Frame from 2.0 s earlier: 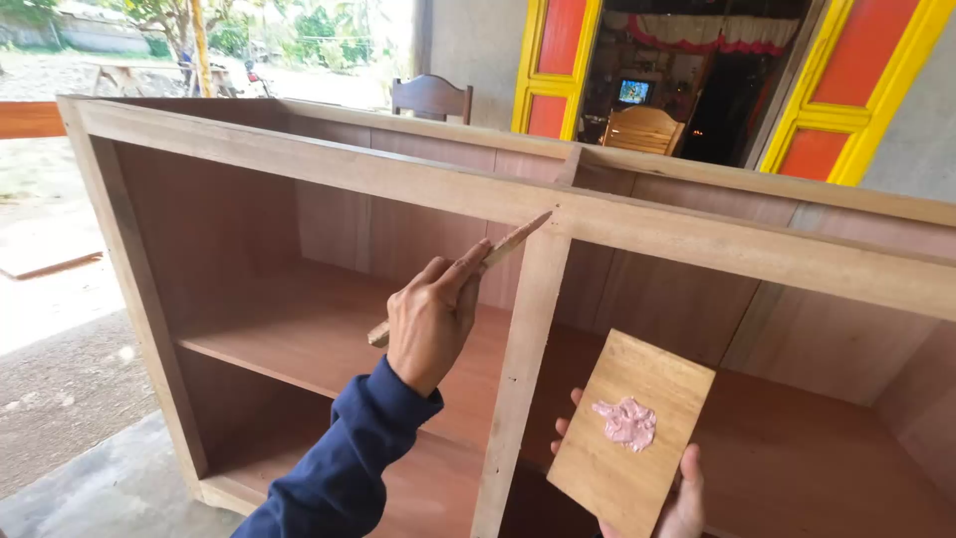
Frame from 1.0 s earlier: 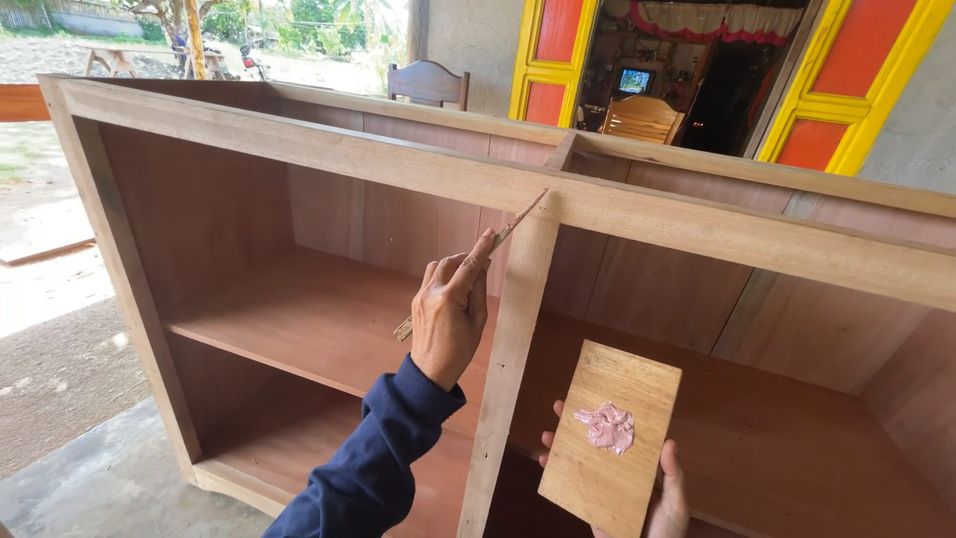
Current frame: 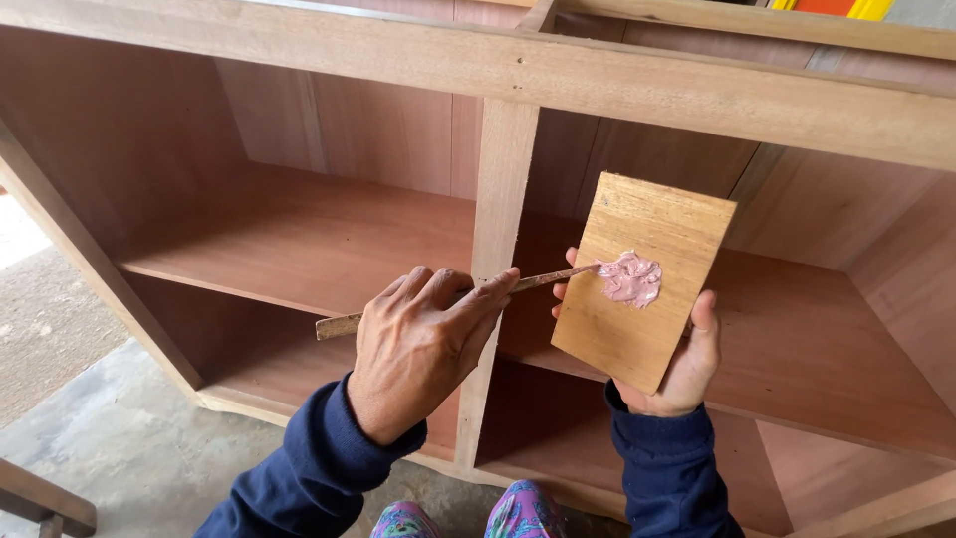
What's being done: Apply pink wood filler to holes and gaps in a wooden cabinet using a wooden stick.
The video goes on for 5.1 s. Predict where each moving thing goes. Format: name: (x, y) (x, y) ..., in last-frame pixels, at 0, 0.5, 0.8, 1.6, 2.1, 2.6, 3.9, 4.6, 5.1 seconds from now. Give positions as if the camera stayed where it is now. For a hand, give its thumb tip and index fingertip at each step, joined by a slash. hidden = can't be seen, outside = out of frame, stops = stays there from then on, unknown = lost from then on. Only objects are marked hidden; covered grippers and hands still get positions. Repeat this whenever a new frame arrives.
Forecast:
pointed wooden stick: (460, 297) (480, 317) (485, 280) (418, 161) (407, 154) (400, 162) (395, 171) (370, 145) (362, 137)
small wooden board with pink filler: (642, 279) (631, 281) (593, 282) (562, 304) (561, 303) (560, 302) (553, 308) (547, 307) (545, 306)
left hand: (497, 307)/(511, 270) (498, 315)/(511, 294) (473, 271)/(499, 271) (425, 152)/(432, 124) (416, 142)/(422, 115) (415, 157)/(420, 113) (412, 181)/(431, 121) (397, 152)/(418, 95) (389, 146)/(413, 88)
right hand: (717, 292)/(623, 232) (706, 285)/(625, 230) (665, 278)/(575, 248) (626, 291)/(548, 265) (624, 291)/(548, 263) (622, 291)/(549, 264) (614, 296)/(542, 272) (607, 292)/(536, 273) (605, 294)/(534, 272)

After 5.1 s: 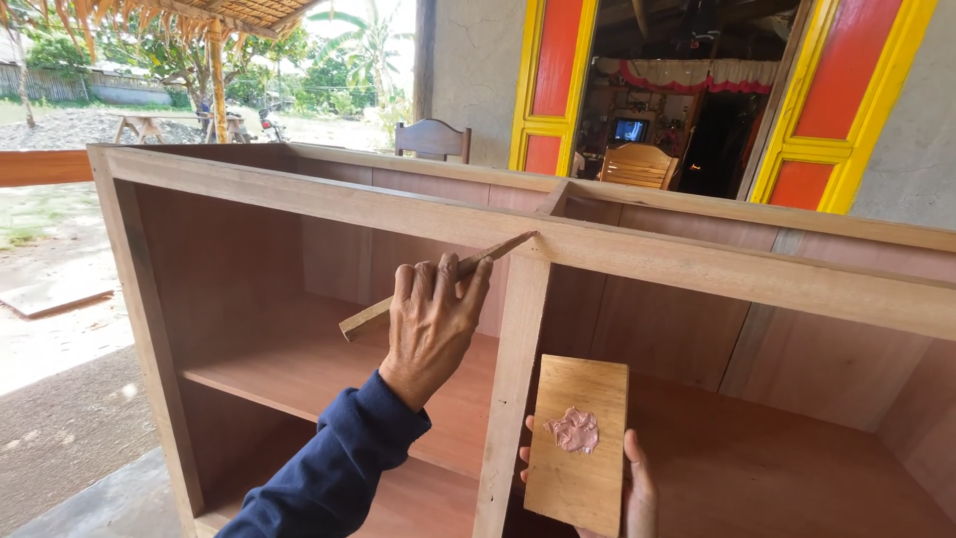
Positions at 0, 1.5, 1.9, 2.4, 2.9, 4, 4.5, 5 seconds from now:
pointed wooden stick: (439, 281) (431, 269) (428, 260) (433, 252) (433, 249) (428, 241) (431, 248) (438, 277)
left hand: (457, 289)/(481, 251) (449, 278)/(482, 240) (453, 267)/(488, 241) (459, 259)/(494, 239) (460, 258)/(494, 236) (454, 255)/(482, 223) (461, 259)/(484, 221) (465, 278)/(477, 243)
right hand: (633, 432)/(566, 405) (624, 436)/(557, 413) (625, 438)/(557, 414) (625, 439)/(557, 415) stops

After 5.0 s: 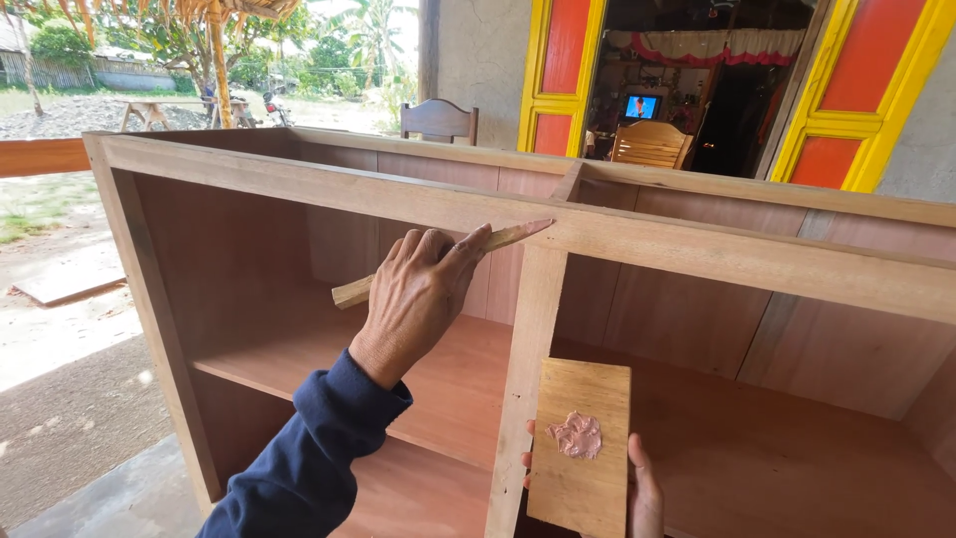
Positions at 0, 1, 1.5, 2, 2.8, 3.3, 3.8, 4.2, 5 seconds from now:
pointed wooden stick: (444, 260) (494, 309) (485, 304) (470, 297) (472, 289) (475, 288) (474, 286) (468, 287) (466, 285)
small wooden board with pink filler: (580, 444) (587, 447) (595, 445) stops
left hand: (473, 261)/(484, 223) (492, 298)/(512, 293) (492, 300)/(497, 276) (491, 298)/(495, 270) (489, 292)/(496, 265) (491, 292)/(499, 263) (488, 288)/(501, 261) stops
right hand: (636, 433)/(563, 407) (643, 436)/(575, 409) (655, 436)/(584, 407) (666, 440)/(592, 410) stops

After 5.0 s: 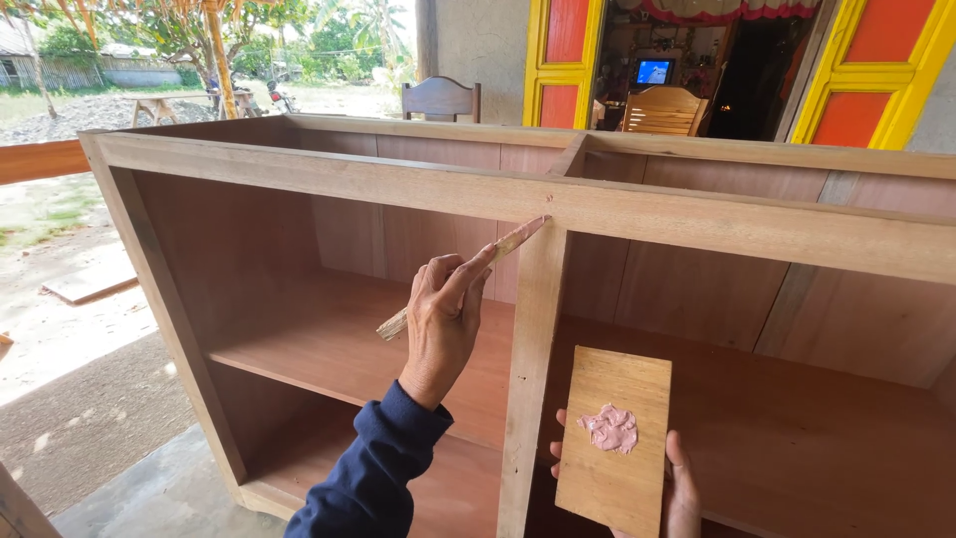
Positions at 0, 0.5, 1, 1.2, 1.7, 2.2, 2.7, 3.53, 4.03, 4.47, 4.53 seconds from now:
pointed wooden stick: (463, 275) (460, 274) (467, 272) (464, 271) (465, 270) (463, 268) (461, 271) (450, 320) (476, 455) (508, 484) (516, 490)
small wooden board with pink filler: (612, 438) (612, 438) (611, 441) (612, 440) (613, 443) (614, 441) (614, 442) (619, 451) (644, 477) (636, 477) (633, 476)
left hand: (484, 275)/(492, 245) (478, 277)/(489, 247) (485, 274)/(496, 247) (484, 272)/(493, 247) (484, 271)/(495, 245) (483, 269)/(494, 244) (481, 272)/(492, 247) (464, 321)/(470, 289) (472, 457)/(483, 446) (504, 486)/(517, 486) (508, 491)/(524, 493)
right hand: (677, 428)/(601, 399) (675, 428)/(599, 398) (674, 430)/(596, 400) (674, 431)/(598, 401) (678, 433)/(602, 402) (679, 432)/(603, 402) (678, 431)/(602, 401) (683, 443)/(607, 414) (703, 479)/(628, 436) (695, 476)/(617, 440) (693, 477)/(615, 441)

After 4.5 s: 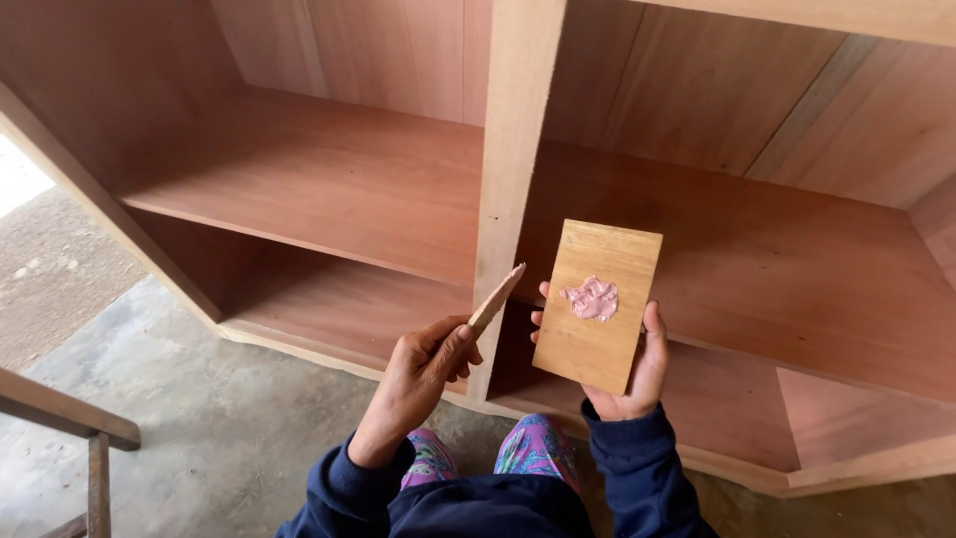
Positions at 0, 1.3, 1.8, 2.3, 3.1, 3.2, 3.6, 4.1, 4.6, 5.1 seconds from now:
pointed wooden stick: (475, 326) hidden hidden (507, 329) (442, 365) (438, 376) (437, 334) (416, 321) (439, 350) (454, 354)
small wooden board with pink filler: (596, 303) (654, 307) (668, 269) (662, 271) (691, 292) (681, 283) (651, 277) (647, 335) (639, 328) (607, 340)
right hand: (659, 301)/(579, 270) (715, 312)/(647, 274) (729, 280)/(666, 238) (722, 282)/(658, 236) (733, 334)/(690, 262) (722, 327)/(688, 257) (681, 311)/(664, 244) (678, 363)/(663, 299) (695, 349)/(634, 292) (657, 343)/(600, 301)

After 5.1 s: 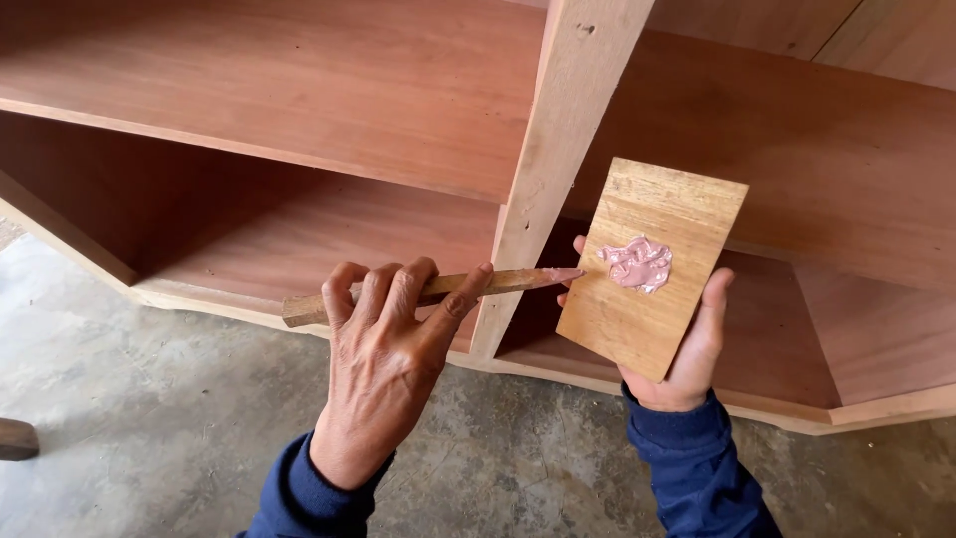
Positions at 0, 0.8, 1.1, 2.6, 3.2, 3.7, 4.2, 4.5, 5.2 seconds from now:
pointed wooden stick: (433, 293) (431, 293) (435, 293) (436, 150) (414, 145) (410, 136) (408, 131) (410, 127) (406, 123)
small wooden board with pink filler: (650, 266) (638, 270) (639, 271) (666, 263) (676, 260) stops
left hand: (434, 315)/(480, 258) (464, 308)/(468, 260) (459, 308)/(474, 261) (433, 156)/(434, 119) (427, 166)/(428, 119) (423, 156)/(427, 110) (422, 150)/(428, 106) (423, 147)/(430, 103) (413, 142)/(424, 105)
right hand: (736, 269)/(637, 212) (726, 276)/(611, 223) (726, 276)/(611, 223) (765, 269)/(655, 205) (779, 270)/(667, 201) stops

